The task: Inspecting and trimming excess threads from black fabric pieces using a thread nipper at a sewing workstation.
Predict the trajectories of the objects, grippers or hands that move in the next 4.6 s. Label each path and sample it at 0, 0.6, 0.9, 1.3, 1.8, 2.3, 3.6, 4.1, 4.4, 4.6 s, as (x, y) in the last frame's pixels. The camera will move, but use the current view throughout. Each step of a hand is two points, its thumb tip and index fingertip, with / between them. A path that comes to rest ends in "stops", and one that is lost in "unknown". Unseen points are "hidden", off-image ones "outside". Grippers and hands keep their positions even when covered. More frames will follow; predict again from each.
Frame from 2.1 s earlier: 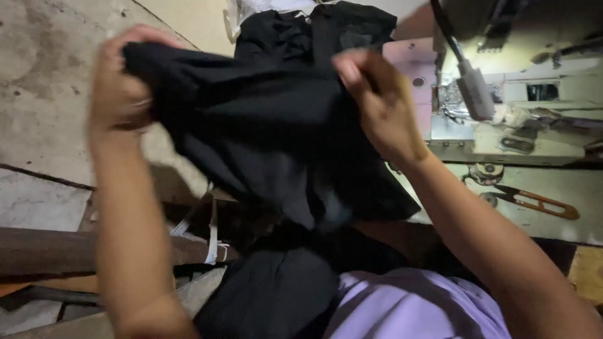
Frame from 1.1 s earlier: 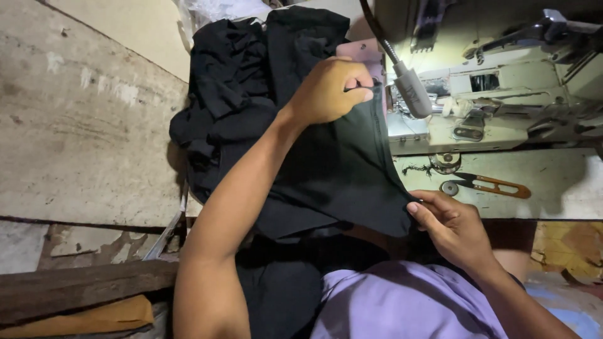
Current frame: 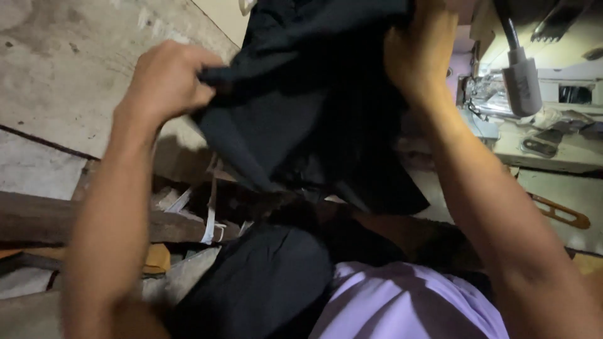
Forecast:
black fabric garment: (306, 94) (301, 103) (287, 103) (294, 115) (370, 130) (415, 139) (323, 84) (204, 238) (253, 297) (253, 294)
left hand: (215, 87)/(216, 81) (235, 107)/(235, 104) (213, 57)/(216, 54) (208, 24)/(206, 24) (336, 29)/(333, 23) (386, 60)/(398, 25) (174, 54)/(154, 21) unknown
right hand: (405, 34)/(411, 19) (364, 71)/(350, 34) (338, 164)/(312, 143) (344, 178)/(346, 171) (430, 160)/(438, 150) (476, 165)/(483, 168) (355, 199)/(367, 163) (264, 284)/(242, 275) (270, 242)/(255, 238) (254, 207)/(225, 192)

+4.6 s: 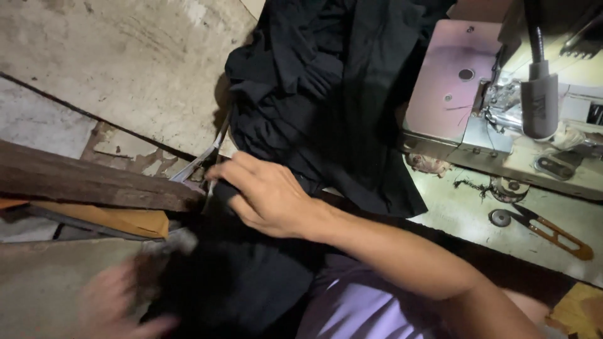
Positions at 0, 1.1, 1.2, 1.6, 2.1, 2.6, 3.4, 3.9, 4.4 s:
black fabric garment: (231, 278) (232, 249) (288, 237) stops
black fabric garment: (372, 104) (372, 104) (372, 104) (369, 103) (378, 71) (373, 98) (303, 86) (344, 172) (253, 102)
right hand: (242, 192)/(212, 173) (288, 254)/(301, 249) (321, 213)/(327, 213) (396, 189)/(395, 186) (366, 179)/(384, 149) (388, 183)/(385, 173) (406, 193)/(399, 187) (395, 158)/(370, 147) (285, 149)/(277, 141)

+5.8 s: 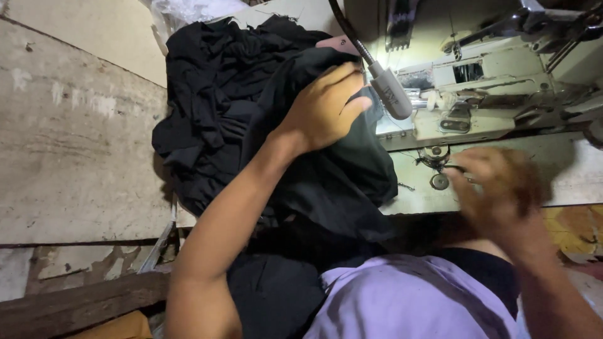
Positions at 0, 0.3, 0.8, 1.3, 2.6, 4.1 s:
black fabric garment: (334, 165) (332, 168) (333, 177) (337, 178) (336, 178) (293, 185)
orange thread nipper: (469, 175) (473, 191) (445, 146) (442, 122) hidden (467, 177)
left hand: (363, 97)/(356, 102) (342, 108)/(344, 117) (360, 116)/(361, 119) (377, 126)/(381, 124) (379, 120)/(382, 117) (231, 125)/(250, 120)
right hand: (450, 178)/(451, 163) (481, 195)/(482, 194) (413, 147)/(414, 129) (406, 120)/(410, 125) (386, 127)/(378, 138) (371, 191)/(372, 198)

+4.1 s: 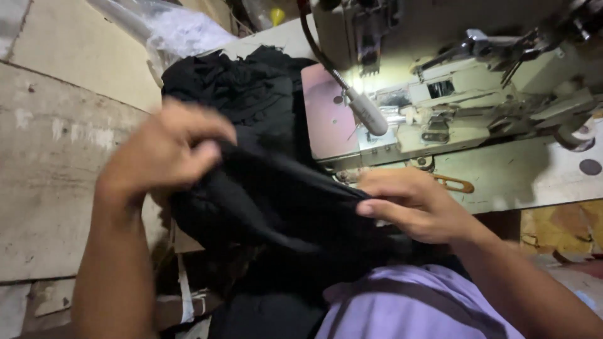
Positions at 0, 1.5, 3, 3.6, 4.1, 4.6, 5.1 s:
black fabric garment: (287, 202) (328, 190) (332, 200) (334, 197) (332, 200) (331, 206) (332, 206)
left hand: (227, 150)/(244, 144) (327, 147)/(320, 160) (360, 140)/(360, 140) (338, 131)/(339, 134) (321, 153)/(326, 152) (333, 156)/(330, 159) (337, 154)/(337, 153)
right hand: (361, 204)/(363, 210) (382, 161)/(385, 170) (371, 189)/(366, 182) (387, 162)/(380, 162) (392, 164)/(392, 152) (379, 166)/(371, 156) (359, 171)/(358, 151)

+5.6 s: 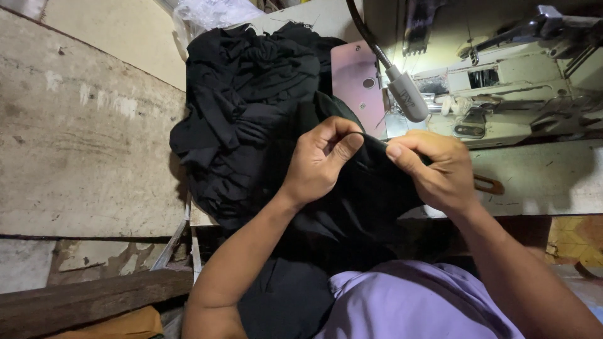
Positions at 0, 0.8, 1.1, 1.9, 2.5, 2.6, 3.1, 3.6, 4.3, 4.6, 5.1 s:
black fabric garment: (353, 193) (343, 187) (351, 177) (351, 173) (357, 172) (356, 172) (350, 162) (336, 151) (339, 159) (340, 157) (351, 180)
left hand: (359, 134)/(362, 136) (351, 100)/(345, 108) (371, 95)/(363, 99) (364, 77)/(360, 75) (353, 126)/(340, 82) (324, 165)/(327, 121) (365, 187)/(362, 170) (335, 165)/(329, 158) (379, 237)/(359, 233) (374, 241)/(372, 234) (371, 155)/(389, 139)
right hand: (390, 147)/(383, 152) (394, 141)/(386, 153) (406, 154)/(400, 167) (403, 163)/(425, 186) (403, 155)/(425, 179) (400, 156)/(422, 181) (413, 160)/(409, 174) (316, 179)/(309, 170) (402, 158)/(412, 176) (414, 163)/(415, 179) (411, 162)/(403, 153)

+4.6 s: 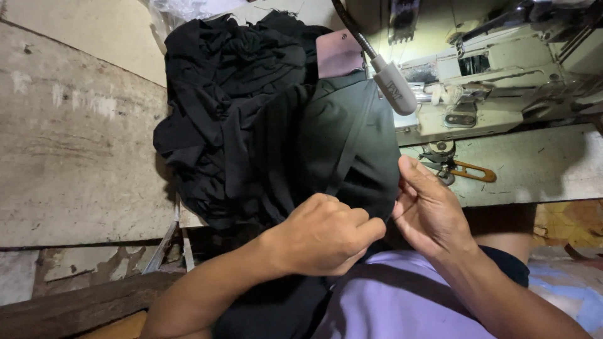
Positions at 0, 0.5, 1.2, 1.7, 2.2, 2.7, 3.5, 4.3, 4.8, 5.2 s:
black fabric garment: (325, 155) (338, 178) (337, 177) (328, 162) (329, 167) (324, 172) (309, 150) (317, 156) stops
orange thread nipper: (465, 170) (465, 170) (465, 170) (465, 170) (465, 170) (465, 170) (465, 170) (484, 185) (396, 205) (398, 207)
left hand: (363, 240)/(360, 234) (357, 152)/(375, 135) (368, 147)/(391, 125) (344, 115)/(357, 99) (335, 121)/(322, 122) (333, 129)/(337, 122) (313, 173)/(313, 171) (379, 209)/(374, 213) stops
right hand: (401, 158)/(403, 175) (399, 157)/(390, 148) (399, 183)/(387, 186) (389, 146)/(383, 163) (395, 135)/(387, 144) (397, 133)/(389, 146) (308, 180)/(307, 182) (508, 189)/(505, 203) (404, 205)/(386, 213) (405, 202)/(383, 208)

